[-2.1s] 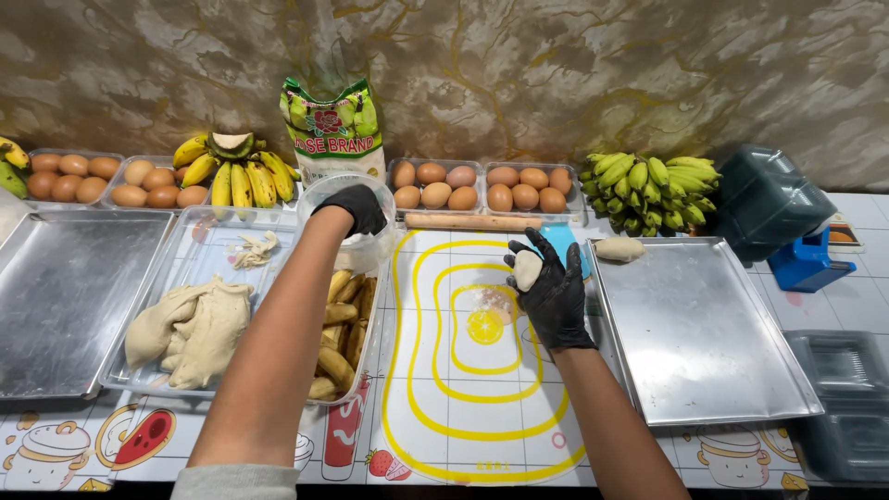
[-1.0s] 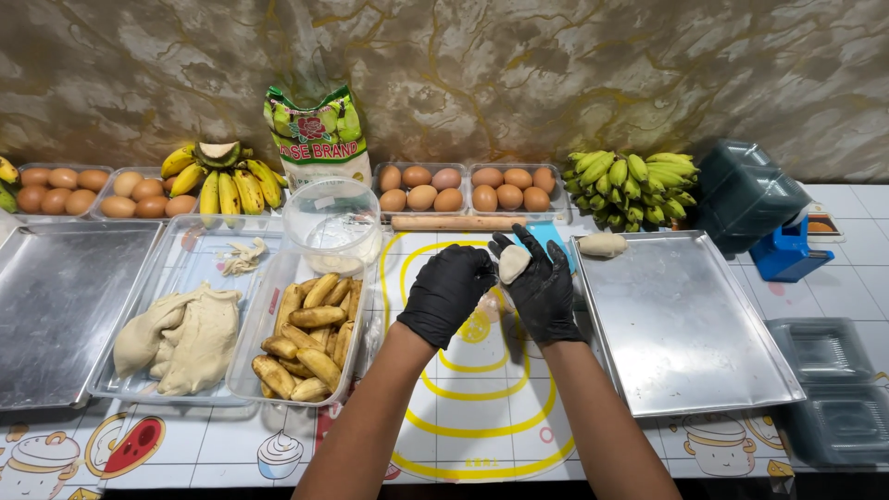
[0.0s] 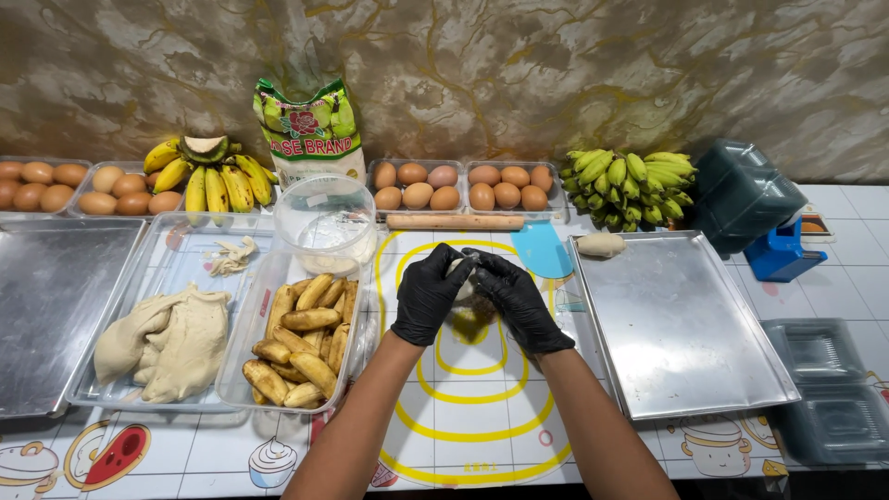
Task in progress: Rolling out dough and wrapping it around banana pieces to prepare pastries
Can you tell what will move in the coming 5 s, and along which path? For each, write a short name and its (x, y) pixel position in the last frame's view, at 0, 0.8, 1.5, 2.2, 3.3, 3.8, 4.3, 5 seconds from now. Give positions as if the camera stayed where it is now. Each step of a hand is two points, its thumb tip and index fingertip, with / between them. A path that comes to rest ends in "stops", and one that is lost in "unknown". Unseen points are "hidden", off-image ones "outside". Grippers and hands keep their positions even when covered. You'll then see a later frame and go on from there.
small oblong dough-wrapped pastry: (463, 276) (477, 266) (502, 278) (525, 273) (511, 267) (450, 266) (445, 272) (438, 282)
left hand: (471, 259)/(459, 269) (472, 261)/(466, 269) (449, 250)/(458, 264) (437, 246)/(447, 274) (450, 248)/(459, 257) (459, 268)/(458, 256) (428, 239)/(443, 274) (432, 240)/(447, 275)
right hand: (472, 268)/(473, 246) (478, 261)/(480, 250) (504, 260)/(490, 250) (527, 244)/(510, 279) (529, 253)/(511, 240) (514, 255)/(493, 238) (534, 248)/(513, 275) (544, 247)/(509, 277)

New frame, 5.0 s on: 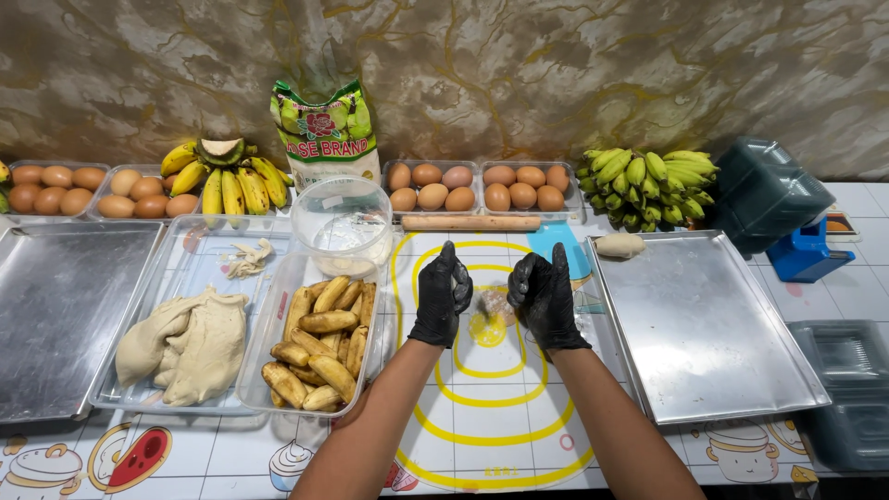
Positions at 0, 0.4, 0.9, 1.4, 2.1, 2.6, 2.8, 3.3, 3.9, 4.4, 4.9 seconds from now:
small oblong dough-wrapped pastry: (454, 283) (448, 277) (452, 270) (456, 264) (456, 267) (456, 270) (456, 271) (491, 274) hidden hidden hidden
left hand: (448, 242)/(464, 276) (441, 242)/(459, 280) (445, 240)/(458, 281) (448, 255)/(462, 245) (438, 244)/(457, 281) (433, 242)/(453, 274) (452, 258)/(463, 244) (474, 258)/(478, 232) (431, 247)/(450, 237) stops
right hand: (562, 247)/(526, 278) (557, 249)/(523, 278) (547, 252)/(522, 278) (545, 252)/(522, 278) (544, 252)/(522, 278) (546, 252)/(523, 277) (512, 260)/(501, 264) (484, 279)/(488, 247) (542, 248)/(534, 275) (563, 249)/(553, 287) (563, 248)/(553, 290)

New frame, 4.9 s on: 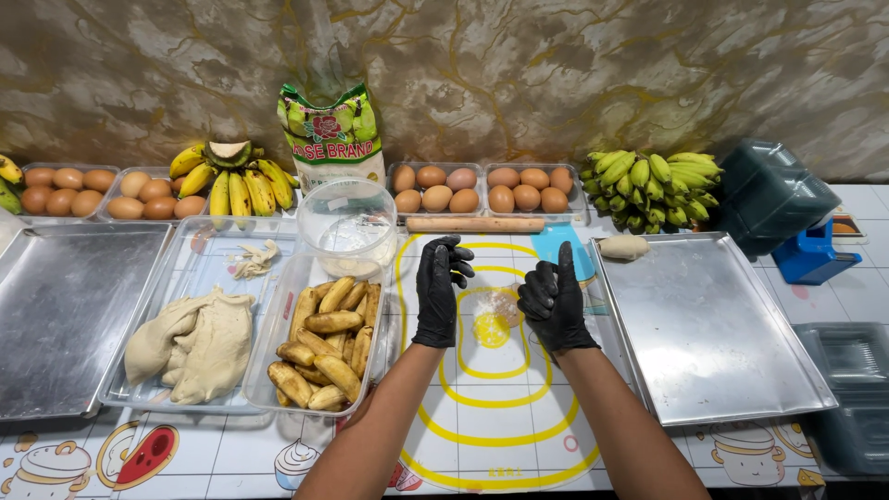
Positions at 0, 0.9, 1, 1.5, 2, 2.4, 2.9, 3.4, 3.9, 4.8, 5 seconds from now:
small oblong dough-wrapped pastry: hidden (546, 277) (542, 276) (528, 270) (484, 265) (453, 277) (461, 282) (458, 263) hidden hidden (474, 287)
left hand: (439, 248)/(457, 241) (441, 248)/(459, 242) (443, 249)/(461, 242) (464, 250)/(477, 241) (500, 266)/(481, 252) (444, 241)/(459, 261) (455, 246)/(471, 250) (448, 251)/(457, 238) (454, 246)/(470, 264) (432, 241)/(454, 277) (458, 260)/(461, 250)
right hand: (566, 249)/(556, 290) (556, 246)/(543, 281) (552, 249)/(538, 278) (570, 245)/(523, 239) (535, 252)/(496, 244) (553, 250)/(508, 245) (556, 249)/(511, 251) (555, 250)/(510, 251) (554, 249)/(508, 252) (538, 255)/(505, 259) (478, 290)/(487, 253)

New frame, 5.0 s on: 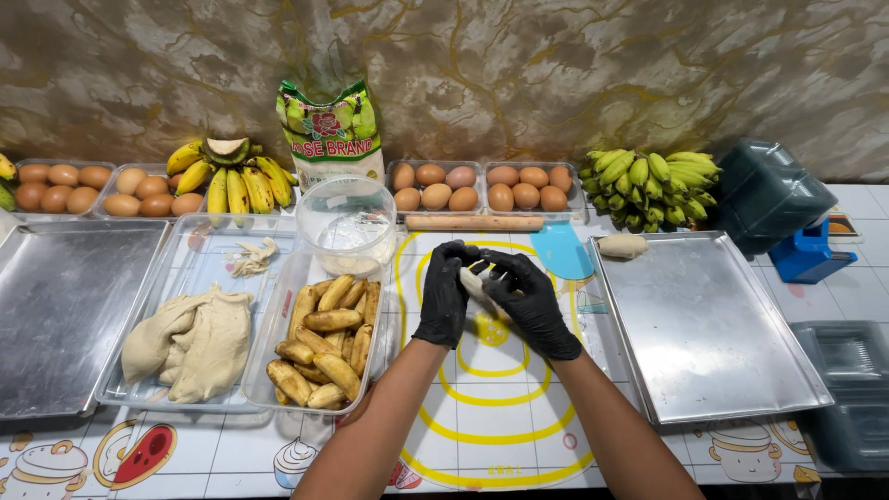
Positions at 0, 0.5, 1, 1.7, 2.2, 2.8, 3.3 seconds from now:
small oblong dough-wrapped pastry: (474, 285) (500, 263) (496, 263) (507, 274) stops
left hand: (457, 258)/(461, 248) (492, 261)/(487, 246) (476, 252)/(474, 248) (522, 290)/(507, 262) (488, 261)/(496, 279) (496, 265)/(507, 285) (496, 266)/(502, 263)
right hand: (478, 288)/(488, 251) (514, 256)/(513, 242) (498, 272)/(502, 255) (513, 259)/(511, 270) (503, 272)/(507, 250) stops

